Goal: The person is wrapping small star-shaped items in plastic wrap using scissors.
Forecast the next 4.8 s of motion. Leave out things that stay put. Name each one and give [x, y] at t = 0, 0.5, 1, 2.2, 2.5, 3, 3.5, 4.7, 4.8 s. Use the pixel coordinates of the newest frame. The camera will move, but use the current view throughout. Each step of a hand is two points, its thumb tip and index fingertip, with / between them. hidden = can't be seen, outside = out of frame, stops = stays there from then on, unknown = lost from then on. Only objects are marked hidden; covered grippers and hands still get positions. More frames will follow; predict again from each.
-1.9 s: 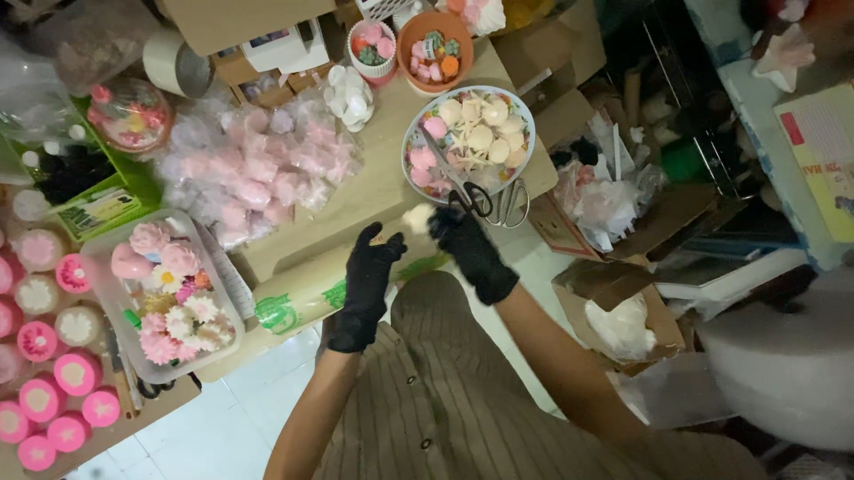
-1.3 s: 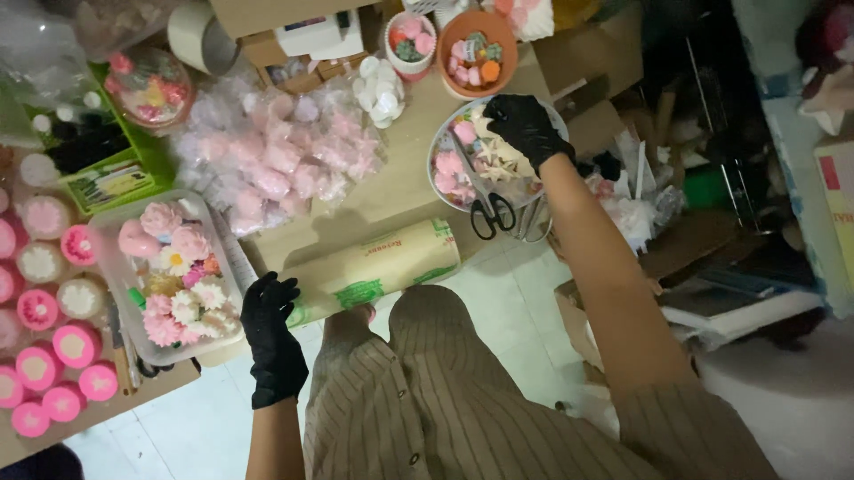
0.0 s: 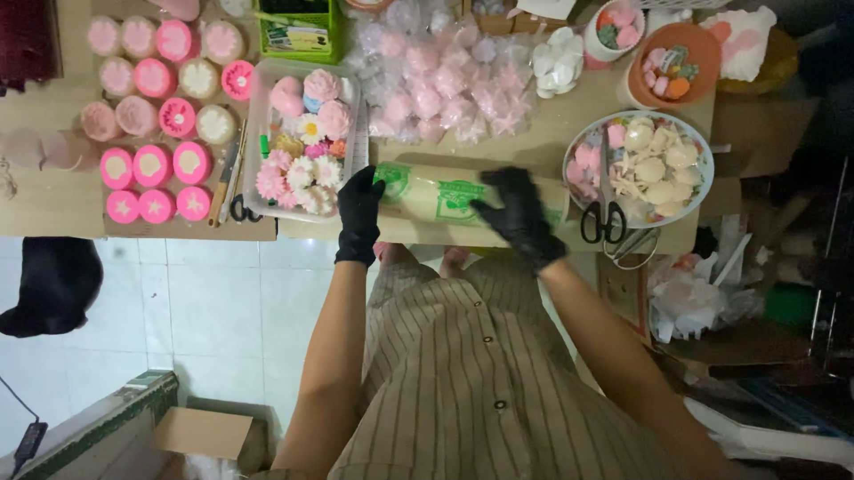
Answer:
cream starfish figure: hidden hidden hidden hidden hidden hidden hidden [551, 179] [516, 175]
left hand: [383, 185]/[372, 168] [385, 181]/[374, 167] [401, 173]/[401, 168] [392, 165]/[393, 160] [383, 164]/[386, 162] [386, 163]/[387, 159] [385, 159]/[392, 154] [392, 133]/[388, 132] [390, 134]/[387, 133]
right hand: [477, 201]/[488, 175] [429, 183]/[435, 182] [436, 177]/[442, 172] [445, 169]/[444, 167] [445, 162]/[446, 158] [517, 169]/[536, 157] [552, 197]/[554, 187] [566, 193]/[566, 188] [533, 187]/[534, 178]

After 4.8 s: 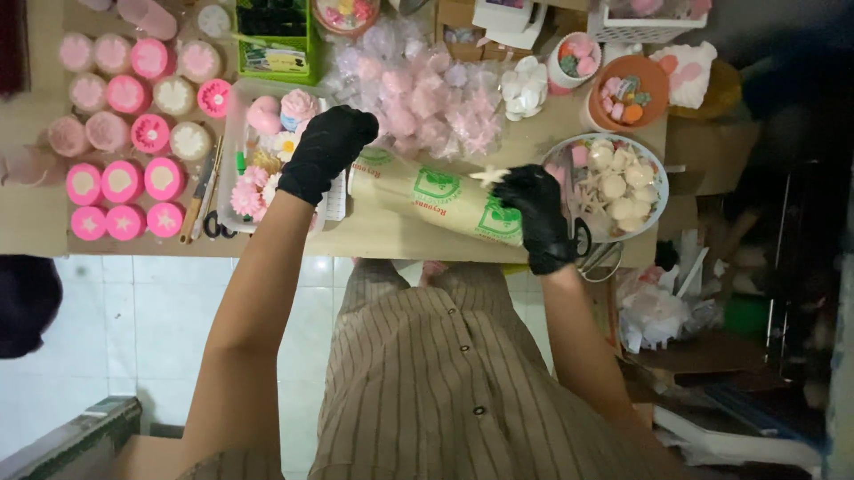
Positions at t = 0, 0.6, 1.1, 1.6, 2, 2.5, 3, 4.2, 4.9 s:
roll of plastic wrap with green print: [442, 196] [416, 203] [414, 200] [414, 196] [417, 193] [424, 192] [433, 191] [475, 205] [446, 202]
black-handled scissors: [571, 213] [571, 213] [571, 213] [571, 213] [571, 213] [571, 213] [571, 213] [582, 219] [490, 207]
cream starfish figure: [490, 176] [385, 162] [385, 175] [382, 171] [389, 173] [392, 167] [394, 166] [405, 169] [404, 161]
left hand: [365, 133]/[362, 133] [381, 141]/[376, 142] [379, 142]/[376, 141] [382, 140]/[379, 140] [378, 137]/[376, 135] [377, 136]/[383, 134] [385, 153]/[388, 143] [401, 176]/[397, 170] [404, 167]/[402, 158]
right hand: [506, 187]/[506, 179] [405, 160]/[396, 152] [401, 166]/[390, 161] [395, 152]/[379, 156] [402, 148]/[386, 152] [396, 182]/[389, 147] [396, 178]/[390, 159] [573, 231]/[593, 236] [506, 230]/[505, 188]

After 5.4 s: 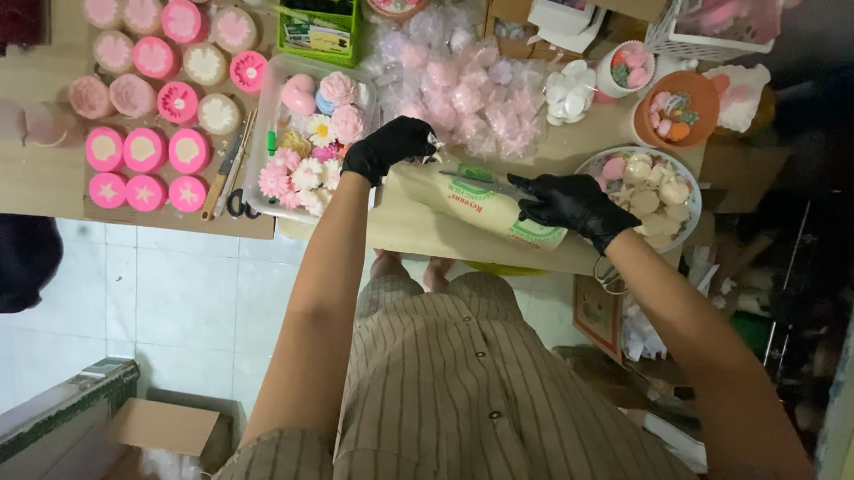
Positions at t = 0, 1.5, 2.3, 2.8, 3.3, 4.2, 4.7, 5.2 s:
roll of plastic wrap with green print: [480, 200] [558, 288] stops
black-handled scissors: [507, 189] [592, 203] hidden hidden hidden [761, 315] stops
cream starfish figure: [434, 147] [492, 143] [602, 196] [620, 237] [602, 295] [592, 249] [599, 258] [608, 252]
left hand: [431, 152]/[432, 146] [475, 153]/[482, 140] [588, 201]/[590, 200] [610, 252]/[621, 239] [599, 292]/[612, 270] [586, 267]/[589, 238] [594, 279]/[594, 251] [603, 274]/[612, 244]
right hand: [525, 215]/[512, 177] [578, 224]/[597, 211] [620, 217]/[618, 197] [615, 231]/[625, 220] [602, 278]/[631, 251] [598, 281]/[618, 273] [664, 261]/[674, 253] [639, 235]/[642, 230]

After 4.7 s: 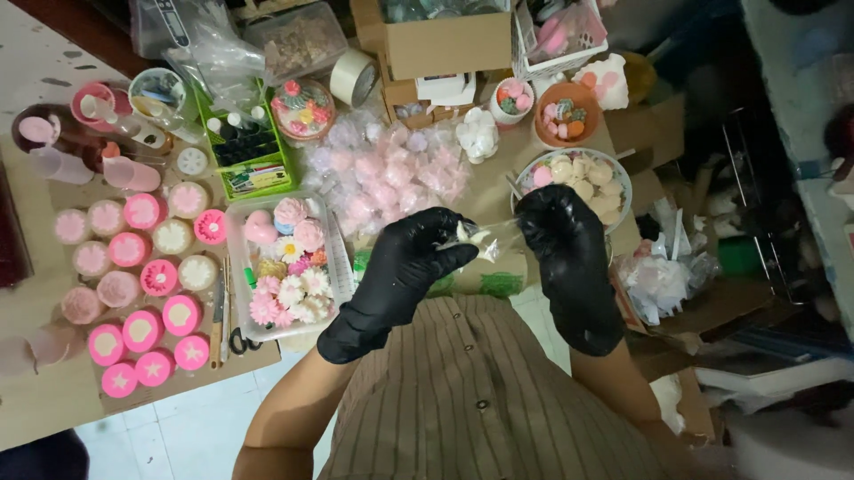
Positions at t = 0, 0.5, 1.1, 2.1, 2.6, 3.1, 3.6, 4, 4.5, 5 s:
cream starfish figure: [472, 239] [480, 233] [479, 230] [481, 201] [480, 214] [482, 226] [481, 245] [489, 228] [483, 225] [493, 218]
left hand: [471, 255]/[465, 235] [476, 249]/[473, 224] [476, 243]/[475, 211] [490, 222]/[469, 178] [486, 235]/[479, 203] [485, 243]/[477, 216] [477, 252]/[491, 221] [489, 248]/[493, 193] [497, 253]/[510, 174] [500, 241]/[500, 170]
right hand: [522, 221]/[524, 212] [504, 211]/[504, 206] [483, 243]/[467, 231] [504, 229]/[501, 235] [500, 230]/[508, 191] [510, 204]/[505, 191] [485, 263]/[473, 235] [486, 248]/[469, 234] [506, 245]/[504, 213] [528, 218]/[517, 209]

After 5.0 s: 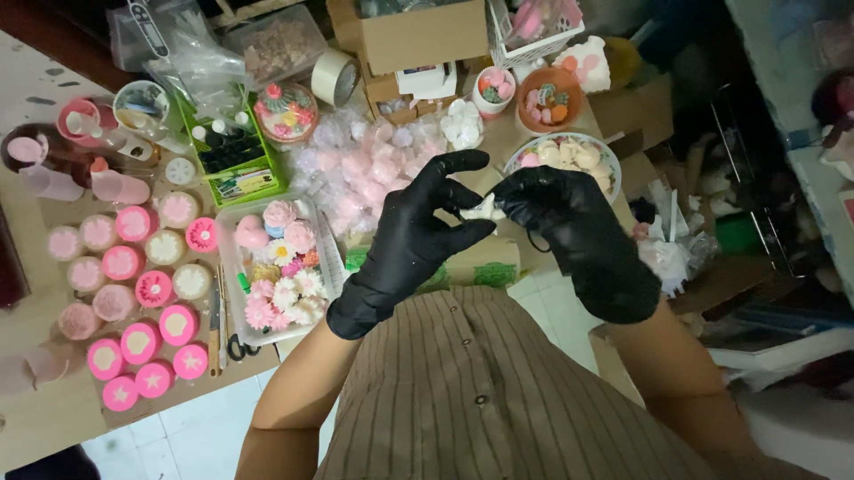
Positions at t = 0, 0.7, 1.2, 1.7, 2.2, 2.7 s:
cream starfish figure: [483, 211] [478, 192] [482, 190] [478, 187] [464, 220] [549, 162]
left hand: [486, 231]/[481, 161] [484, 208]/[475, 172] [488, 208]/[478, 172] [476, 206]/[469, 188] [474, 226]/[460, 213] [391, 258]/[388, 254]
right hand: [513, 208]/[503, 199] [499, 219]/[505, 198] [511, 216]/[500, 210] [493, 235]/[482, 212] [486, 237]/[486, 226] [591, 190]/[591, 192]

